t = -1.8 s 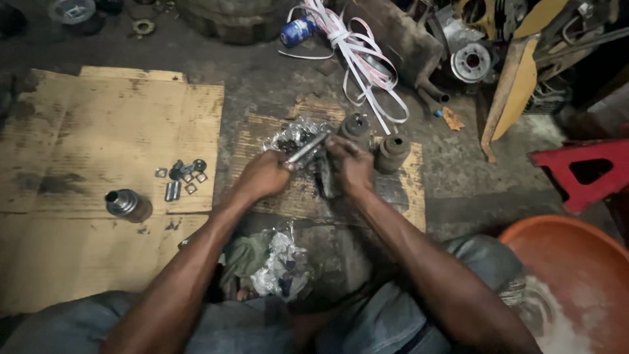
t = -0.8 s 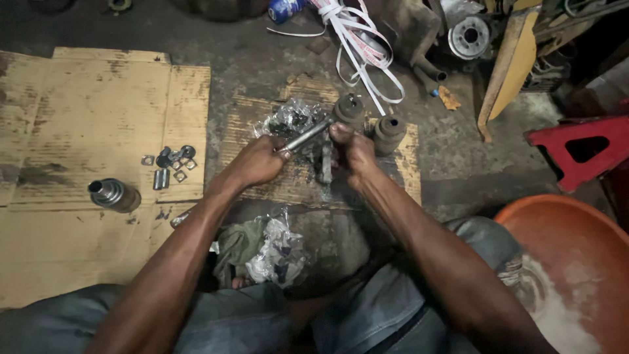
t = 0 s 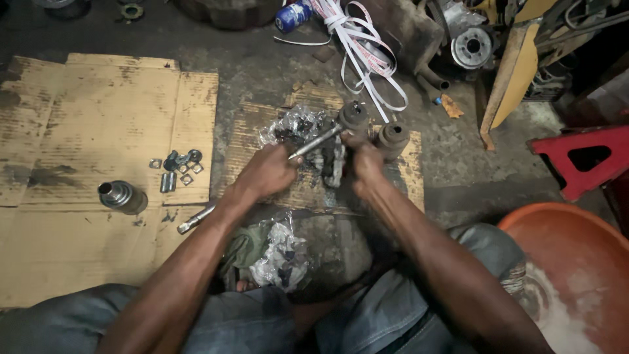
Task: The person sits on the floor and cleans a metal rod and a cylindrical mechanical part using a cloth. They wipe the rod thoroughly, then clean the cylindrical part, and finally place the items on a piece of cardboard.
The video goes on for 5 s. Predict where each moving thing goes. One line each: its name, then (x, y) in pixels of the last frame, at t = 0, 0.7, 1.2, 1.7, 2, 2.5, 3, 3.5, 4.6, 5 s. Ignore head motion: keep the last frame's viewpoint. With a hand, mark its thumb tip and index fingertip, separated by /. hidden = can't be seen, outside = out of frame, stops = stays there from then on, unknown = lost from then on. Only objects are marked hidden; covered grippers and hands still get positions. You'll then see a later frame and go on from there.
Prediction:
steel rod with ring ends: (261, 178) (258, 178) (258, 178) (253, 174) (252, 172) (248, 173) (247, 171) (229, 160) (222, 155) (232, 161)
left hand: (292, 165)/(291, 162) (288, 169)/(285, 162) (286, 165)/(285, 158) (289, 165)/(282, 163) (287, 168)/(282, 165) (284, 167)/(278, 166) (279, 164)/(277, 164) (265, 148)/(261, 152) (258, 136)/(255, 130) (269, 153)/(265, 149)
right hand: (350, 139)/(344, 134) (340, 135)/(336, 135) (341, 143)/(333, 132) (355, 129)/(339, 130) (333, 137)/(331, 138) (345, 131)/(339, 135) (351, 150)/(343, 120) (342, 177)/(343, 159) (375, 179)/(381, 173) (317, 188)/(328, 182)

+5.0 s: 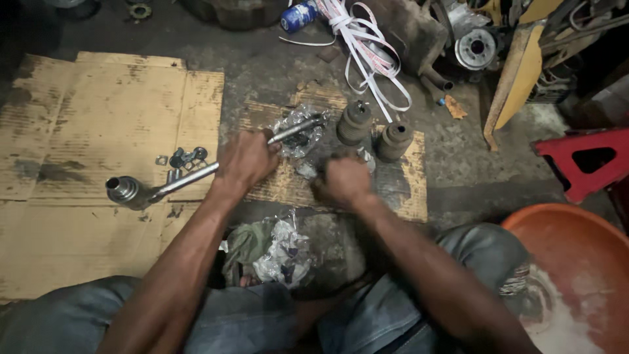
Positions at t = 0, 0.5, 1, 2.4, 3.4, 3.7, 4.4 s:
steel rod with ring ends: (236, 158) (239, 157) (231, 115) (226, 147) (233, 155) (239, 157) (238, 158)
greasy grey rag: (344, 160) (344, 161) (338, 176) (326, 172) (328, 179) stops
left hand: (273, 151)/(268, 146) (273, 152)/(271, 147) (238, 101)/(247, 101) (208, 124)/(206, 129) (214, 130)/(216, 128) (222, 132)/(224, 131) (219, 136)/(222, 132)
right hand: (319, 185)/(331, 180) (312, 182)/(315, 177) (333, 153)/(327, 143) (320, 151)/(315, 145) (325, 161)/(318, 157) (330, 167)/(317, 148) (325, 167)/(312, 154)

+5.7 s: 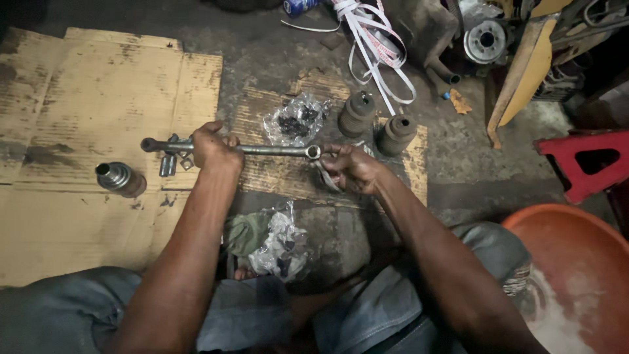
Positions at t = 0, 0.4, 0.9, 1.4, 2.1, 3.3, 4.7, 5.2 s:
steel rod with ring ends: (231, 149) (231, 149) (228, 150) (233, 151) (227, 150) (225, 151) (213, 146) (214, 145)
right hand: (326, 162)/(316, 153) (328, 158)/(314, 143) (328, 161)/(317, 154) (326, 162)/(314, 148) (321, 159)/(314, 159) (313, 160)/(306, 154) (362, 169)/(365, 162) (365, 174)/(367, 163)

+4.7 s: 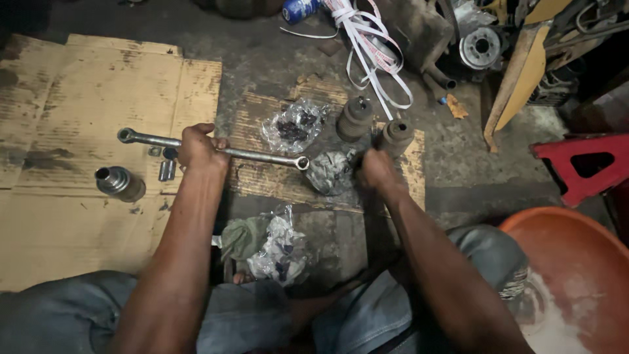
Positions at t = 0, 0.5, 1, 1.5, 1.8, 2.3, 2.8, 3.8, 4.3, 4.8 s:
steel rod with ring ends: (214, 149) (215, 149) (221, 149) (216, 147) (229, 150) (215, 141) (204, 138) (230, 142) (242, 144) (236, 143)
olive green cloth: (243, 238) (243, 238) (243, 238) (243, 238) (243, 238) (243, 238) (243, 238) (340, 167) (296, 173) (317, 158)
left hand: (207, 130)/(205, 126) (204, 129)/(204, 127) (211, 128)/(213, 124) (211, 128)/(211, 123) (228, 133)/(226, 124) (212, 122)/(211, 116) (200, 113)/(194, 115) (227, 121)/(228, 114) (245, 124)/(255, 121) (225, 122)/(229, 116)
right hand: (362, 174)/(364, 166) (364, 178)/(367, 167) (316, 175)/(318, 163) (347, 165)/(348, 138) (320, 173)/(320, 148) (367, 149)/(368, 139) (351, 161)/(355, 152) (352, 137)/(341, 119) (291, 181)/(298, 168) (311, 150)/(307, 139)

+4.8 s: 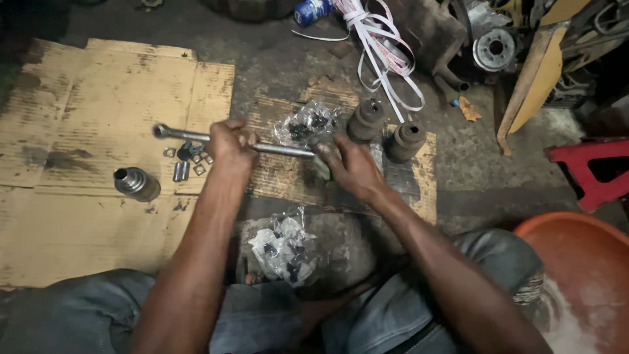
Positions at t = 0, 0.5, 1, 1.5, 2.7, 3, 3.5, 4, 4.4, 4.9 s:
steel rod with ring ends: (246, 145) (255, 147) (243, 142) (232, 142) (277, 148) (282, 168) (258, 165) (251, 169) (251, 158) (254, 160)
olive green cloth: (326, 159) (346, 171) (357, 155) (311, 171) (361, 148) (369, 132) (366, 128) (319, 159) (330, 182) (332, 165)
left hand: (235, 124)/(239, 119) (244, 122)/(238, 125) (233, 118)/(228, 121) (226, 117)/(230, 115) (297, 126)/(298, 129) (325, 157)/(309, 147) (286, 167)/(287, 161) (285, 174)/(283, 169) (276, 170)/(276, 175) (278, 168)/(285, 163)
right hand: (320, 152)/(317, 141) (355, 151)/(346, 153) (375, 110)/(372, 117) (315, 174)/(323, 162) (382, 129)/(371, 130) (380, 128)/(381, 121) (363, 132)/(361, 106) (351, 174)/(324, 145) (328, 176)/(328, 177) (337, 167)/(332, 151)

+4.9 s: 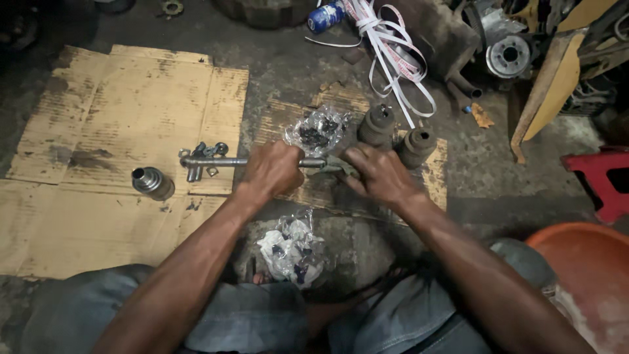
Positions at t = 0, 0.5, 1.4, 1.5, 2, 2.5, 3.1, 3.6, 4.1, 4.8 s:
olive green cloth: (339, 168) (358, 160) (359, 156) (367, 139) (322, 175) (345, 150) (344, 154) (346, 155) (375, 135) (366, 141)
left hand: (287, 170)/(294, 166) (290, 169)/(289, 175) (279, 152)/(278, 158) (277, 155)/(277, 156) (283, 164)/(278, 157) (296, 162)/(296, 155) (281, 153)/(288, 145) (284, 152)/(291, 146) (280, 158)/(280, 145) (292, 170)/(288, 162)
right hand: (344, 171)/(340, 155) (375, 154)/(385, 154) (369, 145)/(362, 149) (382, 129)/(382, 137) (322, 174)/(321, 158) (360, 140)/(351, 139) (361, 139)/(345, 135) (351, 143)/(348, 143) (394, 126)/(392, 115) (389, 131)/(383, 117)

